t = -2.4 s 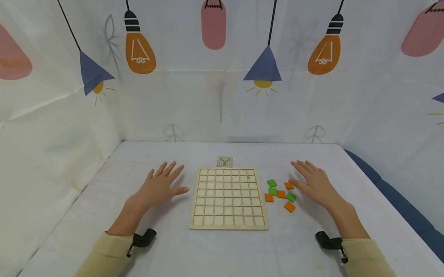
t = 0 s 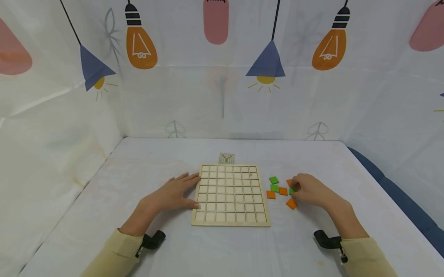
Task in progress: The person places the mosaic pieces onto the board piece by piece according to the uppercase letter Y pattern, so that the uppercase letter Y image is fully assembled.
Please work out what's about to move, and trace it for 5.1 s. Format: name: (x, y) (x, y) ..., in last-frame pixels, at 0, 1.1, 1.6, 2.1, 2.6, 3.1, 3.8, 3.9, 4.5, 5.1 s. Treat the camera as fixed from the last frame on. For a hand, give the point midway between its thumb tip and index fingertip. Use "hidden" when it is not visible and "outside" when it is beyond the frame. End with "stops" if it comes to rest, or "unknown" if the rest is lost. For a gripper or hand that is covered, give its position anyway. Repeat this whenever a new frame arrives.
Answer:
green square mosaic tile: (292, 192) (291, 187) (286, 182) (282, 180) (279, 178) (276, 177) (268, 178) (266, 178) (258, 182) (248, 188)
right hand: (295, 195) (293, 191) (288, 186) (284, 184) (281, 181) (277, 181) (270, 181) (268, 181) (260, 185) (250, 192)

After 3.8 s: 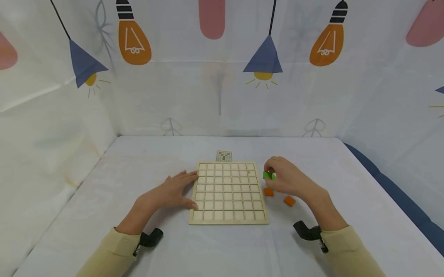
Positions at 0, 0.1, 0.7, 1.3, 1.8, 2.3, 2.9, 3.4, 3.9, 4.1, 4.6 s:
green square mosaic tile: (266, 175) (264, 176) (256, 180) (246, 186) (240, 192) (235, 198) (231, 202) stops
right hand: (268, 179) (267, 179) (258, 183) (248, 190) (240, 196) (234, 202) (232, 207) (229, 209) stops

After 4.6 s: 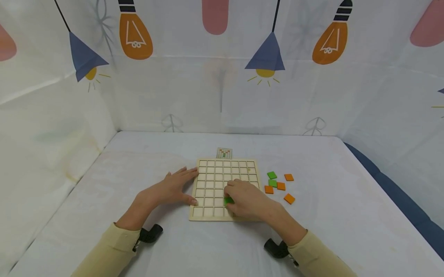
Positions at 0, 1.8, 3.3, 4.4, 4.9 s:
right hand: (228, 205) (232, 197) (264, 174) (273, 175) (273, 175)

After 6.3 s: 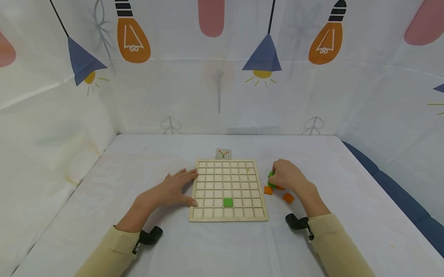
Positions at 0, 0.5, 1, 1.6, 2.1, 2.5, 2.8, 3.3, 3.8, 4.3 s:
green square mosaic tile: (271, 175) (270, 172) (267, 169) (260, 169) (252, 173) (246, 174) (241, 179) (237, 184) (232, 190) (230, 192)
right hand: (277, 179) (274, 177) (270, 172) (262, 173) (254, 178) (249, 179) (243, 183) (239, 188) (234, 194) (233, 196)

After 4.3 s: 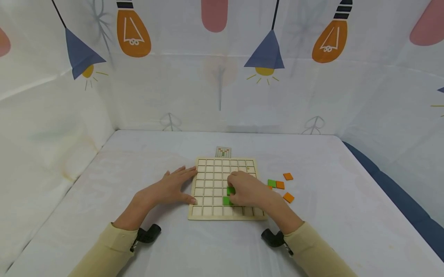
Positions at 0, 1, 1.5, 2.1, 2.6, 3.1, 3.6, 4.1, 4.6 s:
right hand: (233, 195) (229, 195) (229, 194) (228, 195) (226, 195) (226, 194) (228, 191) (237, 184) (247, 179)

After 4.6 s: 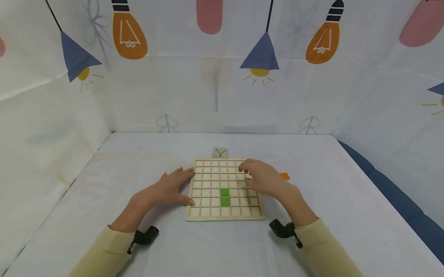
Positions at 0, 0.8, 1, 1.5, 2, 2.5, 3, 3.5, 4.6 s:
green square mosaic tile: (269, 182) (269, 182) (269, 182) (269, 182) (269, 182) (267, 182) (266, 181) (267, 181) (264, 174)
right hand: (244, 178) (258, 175) (261, 175) (269, 178) (270, 183) (270, 184) (269, 185) (268, 184) (265, 177)

